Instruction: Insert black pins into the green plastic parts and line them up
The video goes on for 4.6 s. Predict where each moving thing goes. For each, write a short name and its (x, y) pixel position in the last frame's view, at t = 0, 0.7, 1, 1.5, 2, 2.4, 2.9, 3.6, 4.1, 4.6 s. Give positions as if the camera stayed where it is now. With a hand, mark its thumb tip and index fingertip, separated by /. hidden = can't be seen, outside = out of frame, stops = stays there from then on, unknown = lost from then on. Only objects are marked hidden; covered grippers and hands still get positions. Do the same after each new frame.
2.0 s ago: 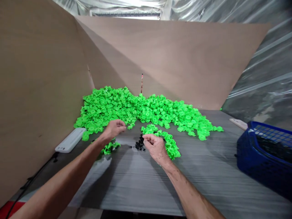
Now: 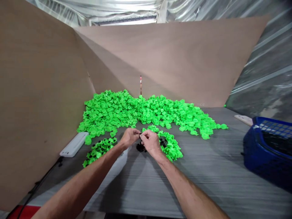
green plastic part: hidden hidden hidden (139, 136) (140, 142) (138, 144) (138, 143) (141, 144) (135, 136) (136, 139)
left hand: (140, 136)/(142, 138) (117, 133)/(119, 132) (123, 126)/(124, 122) (140, 131)/(143, 132) (143, 137)/(146, 139) (144, 135)/(145, 141) (144, 135)/(144, 142) (144, 136)/(145, 142) (140, 136)/(138, 134) (140, 135)/(136, 134)
right hand: (141, 135)/(141, 138) (144, 142)/(141, 144) (144, 147)/(142, 149) (148, 134)/(147, 136) (147, 140)/(146, 139) (144, 143)/(141, 145) (143, 144)/(140, 145) (143, 143)/(142, 148) (144, 153)/(146, 155) (146, 150)/(145, 153)

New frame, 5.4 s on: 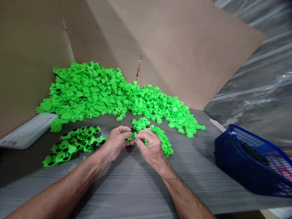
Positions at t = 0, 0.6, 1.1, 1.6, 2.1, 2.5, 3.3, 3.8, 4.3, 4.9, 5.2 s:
left hand: (135, 134)/(130, 131) (134, 135)/(135, 131) (138, 130)/(133, 133) (138, 129)/(133, 132) (137, 126)/(136, 129) (138, 127)/(137, 130) (138, 129)/(136, 131) (137, 130)/(136, 132) (137, 130)/(136, 130) (135, 126)/(136, 124) (137, 125)/(134, 123)
right hand: (138, 138)/(134, 140) (139, 137)/(134, 140) (137, 139)/(133, 142) (136, 139)/(134, 141) (139, 137)/(136, 139) (138, 137)/(134, 139) (139, 139)/(135, 140) (139, 140)/(135, 143) (137, 139)/(136, 142) (137, 141)/(137, 141) (144, 136)/(142, 137)

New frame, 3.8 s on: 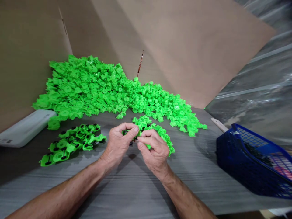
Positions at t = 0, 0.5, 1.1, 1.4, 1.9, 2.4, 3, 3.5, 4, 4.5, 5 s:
green plastic part: (133, 134) (134, 134) (134, 134) (133, 130) (136, 132) (137, 133) (124, 129) (107, 145) (103, 146) (103, 146) hidden
green plastic part: (121, 115) (121, 115) (121, 115) (121, 115) (121, 115) (121, 115) (121, 115) (121, 115) (124, 112) (126, 118) (129, 129)
left hand: (139, 129)/(138, 131) (139, 129)/(138, 129) (137, 125)/(137, 123) (139, 124)/(136, 122) (140, 128)/(139, 125) (142, 128)/(139, 126) (132, 129)/(130, 129) (110, 140)/(110, 145) (123, 120)/(125, 114) (125, 120)/(127, 110) (129, 125)/(133, 125)
right hand: (141, 140)/(137, 143) (138, 138)/(138, 142) (139, 141)/(139, 140) (146, 135)/(144, 137) (140, 138)/(143, 138) (142, 138)/(145, 141) (148, 130)/(146, 135) (133, 143)/(133, 146) (135, 141)/(135, 145) (138, 141)/(139, 143) (142, 138)/(141, 141)

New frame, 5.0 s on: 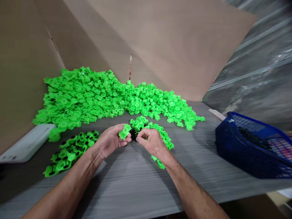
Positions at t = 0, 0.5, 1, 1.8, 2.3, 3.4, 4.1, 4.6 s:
green plastic part: (125, 131) (125, 137) (124, 138) (108, 128) (91, 122) (97, 124) (105, 129) (120, 138)
black pin: (136, 137) (134, 135) (129, 136) (113, 124) (98, 117) (105, 120) (116, 129) (125, 135)
black pin: hidden (120, 163) (120, 163) (90, 188) (86, 179) hidden hidden hidden
black pin: hidden (124, 154) (124, 154) (124, 154) (124, 154) (105, 148) hidden hidden
left hand: (125, 128)/(129, 128) (129, 131)/(132, 133) (132, 130)/(131, 135) (113, 119)/(116, 120) (95, 111)/(101, 111) (103, 115)/(106, 114) (114, 122)/(113, 121) (129, 131)/(130, 131)
right hand: (138, 139)/(138, 141) (138, 136)/(135, 136) (127, 148)/(124, 149) (92, 183)/(94, 180) (89, 175)/(94, 174) (102, 152)/(105, 144) (127, 145)/(129, 141) (132, 137)/(129, 134)

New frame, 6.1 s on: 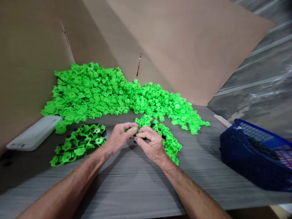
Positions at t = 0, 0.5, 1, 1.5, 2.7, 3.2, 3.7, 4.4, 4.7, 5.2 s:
green plastic part: (133, 131) (134, 131) (135, 131) (124, 124) (130, 132) (129, 135) (132, 138) stops
black pin: hidden hidden hidden (138, 142) (138, 142) (138, 138) (139, 135) (134, 137) hidden hidden
left hand: (140, 129)/(140, 128) (140, 128)/(141, 128) (140, 128)/(140, 128) (131, 124)/(126, 121) (137, 128)/(134, 130) (134, 129)/(134, 131) (139, 130)/(138, 136) (140, 129)/(135, 139) (139, 129)/(135, 139) (137, 131)/(134, 139)
right hand: (137, 137)/(136, 140) (137, 136)/(137, 138) (136, 136)/(137, 140) (143, 131)/(140, 131) (143, 141)/(141, 142) (140, 137)/(139, 141) (139, 136)/(137, 134) (136, 140)/(133, 140) (135, 140)/(133, 141) (137, 140)/(136, 142)

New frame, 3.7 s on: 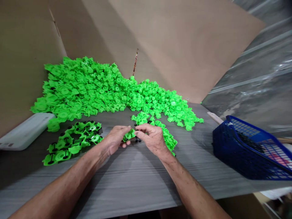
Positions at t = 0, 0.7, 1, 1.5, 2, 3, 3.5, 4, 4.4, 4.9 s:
right hand: (135, 133)/(134, 131) (133, 137)/(130, 137) (132, 137)/(130, 138) (134, 137)/(133, 139) (134, 137)/(133, 141) (135, 136)/(133, 139) (136, 136)/(134, 138) (134, 136)/(133, 140) (134, 138)/(133, 140) (133, 139)/(133, 141)

